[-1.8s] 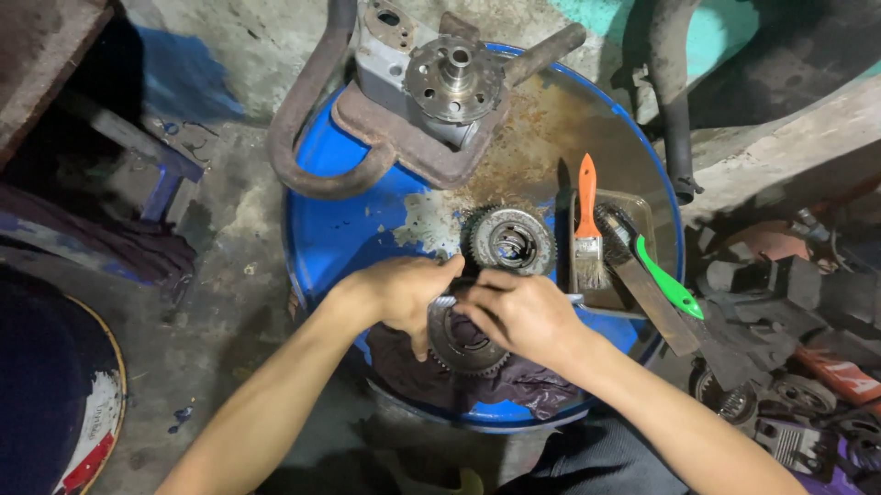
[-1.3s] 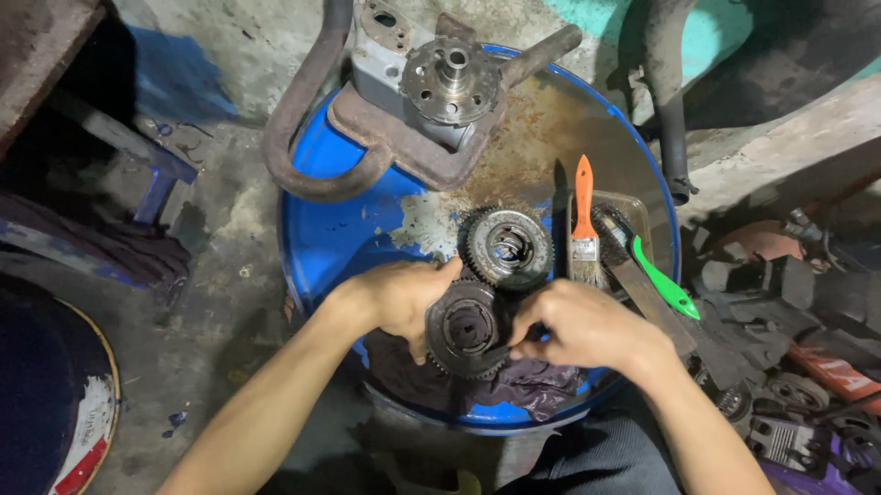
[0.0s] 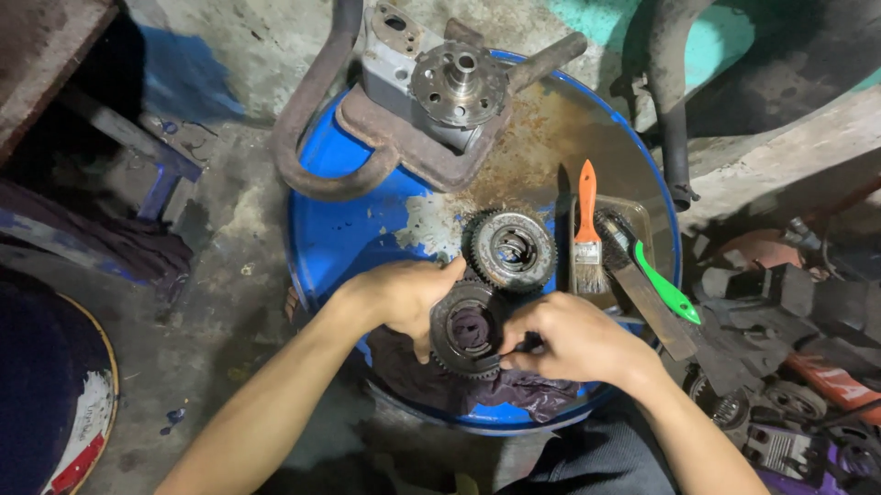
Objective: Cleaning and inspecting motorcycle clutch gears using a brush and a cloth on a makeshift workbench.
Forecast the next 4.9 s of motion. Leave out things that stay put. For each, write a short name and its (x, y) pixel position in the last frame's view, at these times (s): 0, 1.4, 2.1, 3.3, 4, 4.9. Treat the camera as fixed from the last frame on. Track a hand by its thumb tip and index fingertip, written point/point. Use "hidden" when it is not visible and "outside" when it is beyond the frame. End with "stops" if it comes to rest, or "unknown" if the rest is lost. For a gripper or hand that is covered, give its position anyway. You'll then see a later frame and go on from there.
thin metal scraper blade: (490, 362) (488, 305) (466, 306) (501, 326) stops
right hand: (508, 363)/(506, 359) (506, 311)/(510, 308) (481, 309)/(487, 312) (523, 327)/(524, 328) stops

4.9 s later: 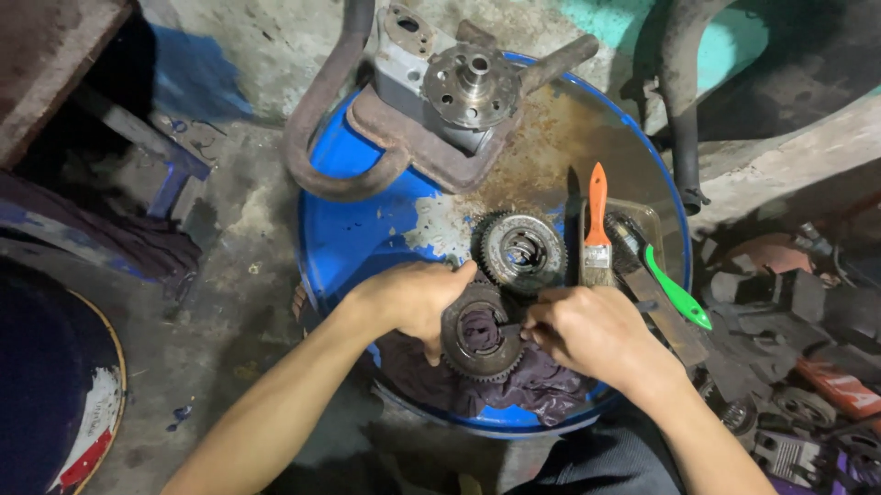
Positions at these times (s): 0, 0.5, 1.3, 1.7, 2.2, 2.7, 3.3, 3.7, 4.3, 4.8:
thin metal scraper blade: (512, 329) (509, 313) (510, 311) (512, 330) (513, 316) (512, 311) (510, 321) (512, 323) (514, 324) (513, 330)
right hand: (533, 333)/(538, 333) (526, 317)/(534, 319) (530, 314)/(534, 315) (534, 334)/(538, 330) (527, 323)/(532, 316) (525, 315)/(535, 313) (529, 324)/(533, 327) (531, 328)/(535, 322) (531, 329)/(536, 323) (536, 337)/(539, 329)

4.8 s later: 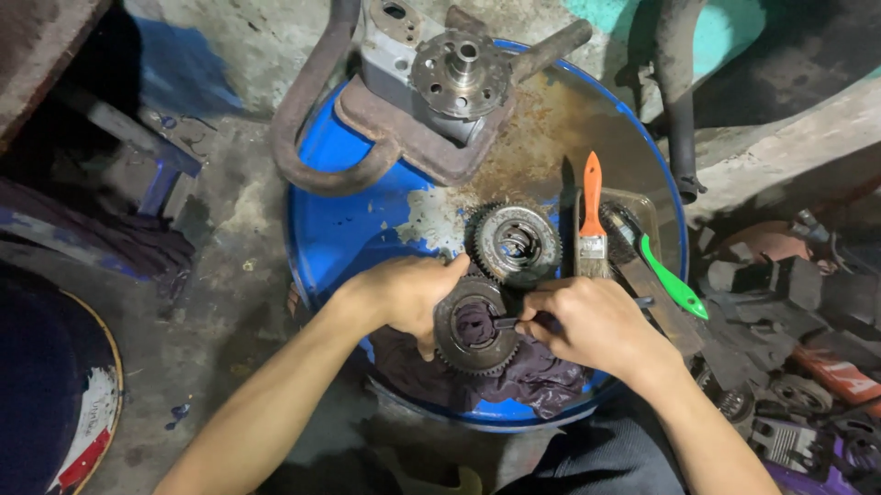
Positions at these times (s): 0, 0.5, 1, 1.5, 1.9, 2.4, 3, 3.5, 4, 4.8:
thin metal scraper blade: (508, 323) (506, 318) (477, 300) (481, 297) (467, 302) (465, 312) (473, 328) (498, 332) (494, 339) (501, 335)
left hand: (426, 366)/(459, 268) (426, 364)/(458, 269) (427, 364)/(465, 268) (429, 362)/(462, 272) (426, 362)/(463, 266) (426, 363)/(465, 263) (422, 362)/(456, 282) (478, 344)/(458, 279) (476, 318)/(465, 266) (475, 317)/(467, 260)
right hand: (532, 329)/(535, 322) (525, 324)/(531, 320) (496, 303)/(501, 308) (500, 302)/(507, 302) (484, 306)/(492, 308) (481, 315)/(492, 314) (499, 338)/(488, 335) (517, 336)/(519, 326) (515, 342)/(521, 342) (518, 341)/(525, 335)

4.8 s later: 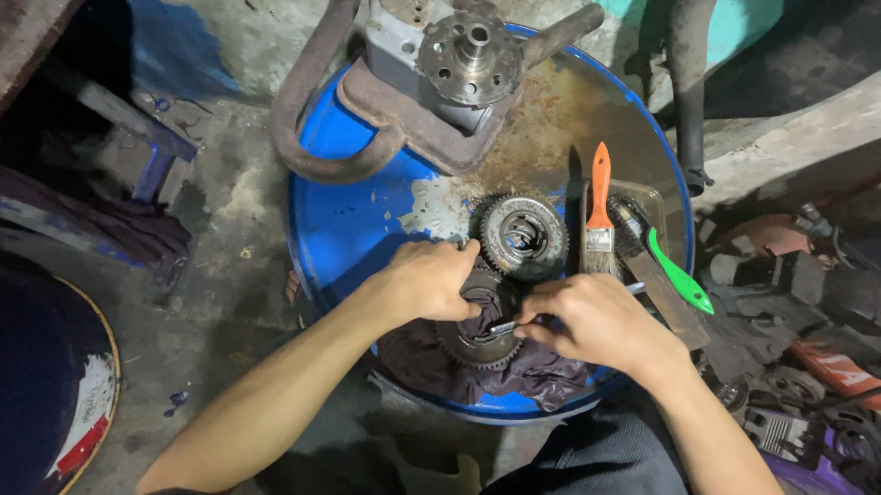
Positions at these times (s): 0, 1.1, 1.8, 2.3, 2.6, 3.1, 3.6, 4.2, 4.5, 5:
thin metal scraper blade: (505, 327) (469, 318) (477, 331) (502, 328) (509, 331) (504, 328) (504, 331) (480, 334) (475, 329) (470, 321)
left hand: (479, 309)/(470, 251) (472, 268)/(465, 258) (473, 268)/(463, 263) (485, 316)/(464, 263) (496, 321)/(472, 251) (482, 313)/(475, 247) (484, 306)/(478, 247) (485, 303)/(479, 248) (480, 306)/(475, 255) (484, 275)/(463, 266)
right hand: (522, 334)/(529, 327) (486, 326)/(490, 317) (499, 340)/(502, 332) (523, 332)/(519, 322) (528, 333)/(524, 322) (528, 328)/(520, 324) (530, 336)/(524, 331) (498, 342)/(499, 337) (492, 340)/(494, 332) (489, 335)/(489, 329)

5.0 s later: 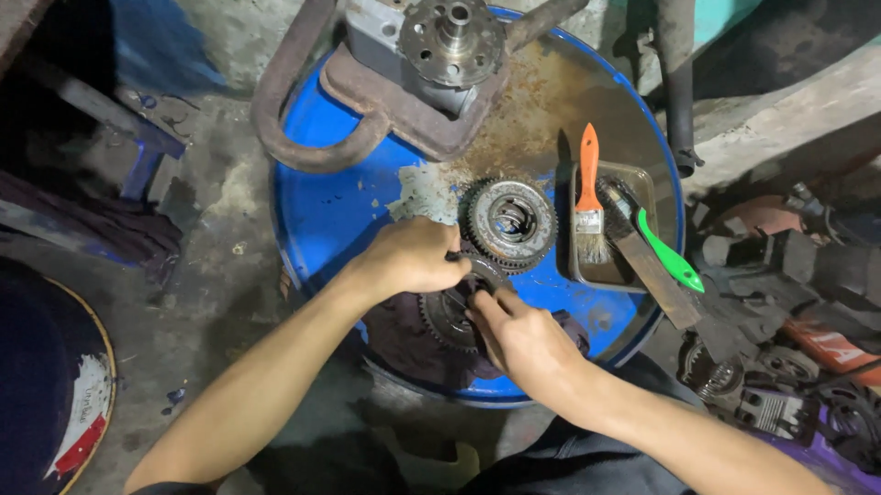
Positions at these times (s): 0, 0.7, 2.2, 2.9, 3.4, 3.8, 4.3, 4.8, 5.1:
thin metal scraper blade: (460, 305) (459, 296) (475, 286) (459, 296) (461, 293) (464, 290) (466, 287) (464, 282) (469, 278)
left hand: (472, 258)/(453, 251) (459, 255)/(449, 262) (459, 244)/(444, 258) stops
right hand: (479, 319)/(480, 313) (474, 305)/(480, 304) (491, 295)/(497, 292) (481, 311)/(479, 298) (487, 312)/(480, 292) (488, 307)/(486, 289) (488, 303)/(483, 290) (486, 294)/(485, 285) (487, 288)/(489, 282)

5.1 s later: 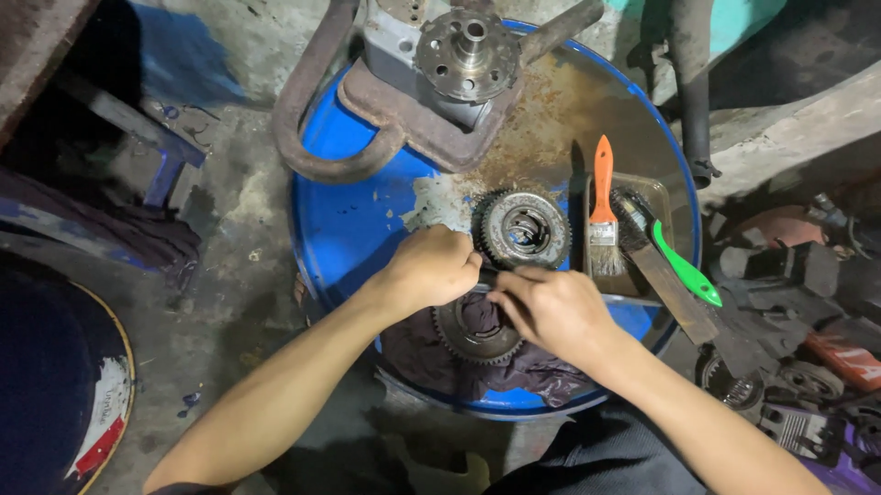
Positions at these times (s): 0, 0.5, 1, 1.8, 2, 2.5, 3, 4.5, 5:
thin metal scraper blade: (482, 289) (475, 290) (492, 287) (480, 288) (489, 286) (486, 288) (484, 288) (530, 323) (526, 320)
left hand: (472, 250)/(455, 269) (470, 254)/(452, 271) (473, 257)/(454, 274) (477, 262)/(454, 274) (478, 262)/(454, 277) (481, 264)/(456, 278) (469, 255)/(462, 272) (473, 293)/(474, 258) (470, 296)/(472, 262)
right hand: (500, 299)/(502, 293) (493, 299)/(493, 294) (515, 295)/(512, 288) (495, 292)/(492, 287) (508, 287)/(508, 284) (501, 290)/(500, 287) (497, 292)/(502, 289) (548, 330)/(548, 327) (548, 328)/(540, 323)

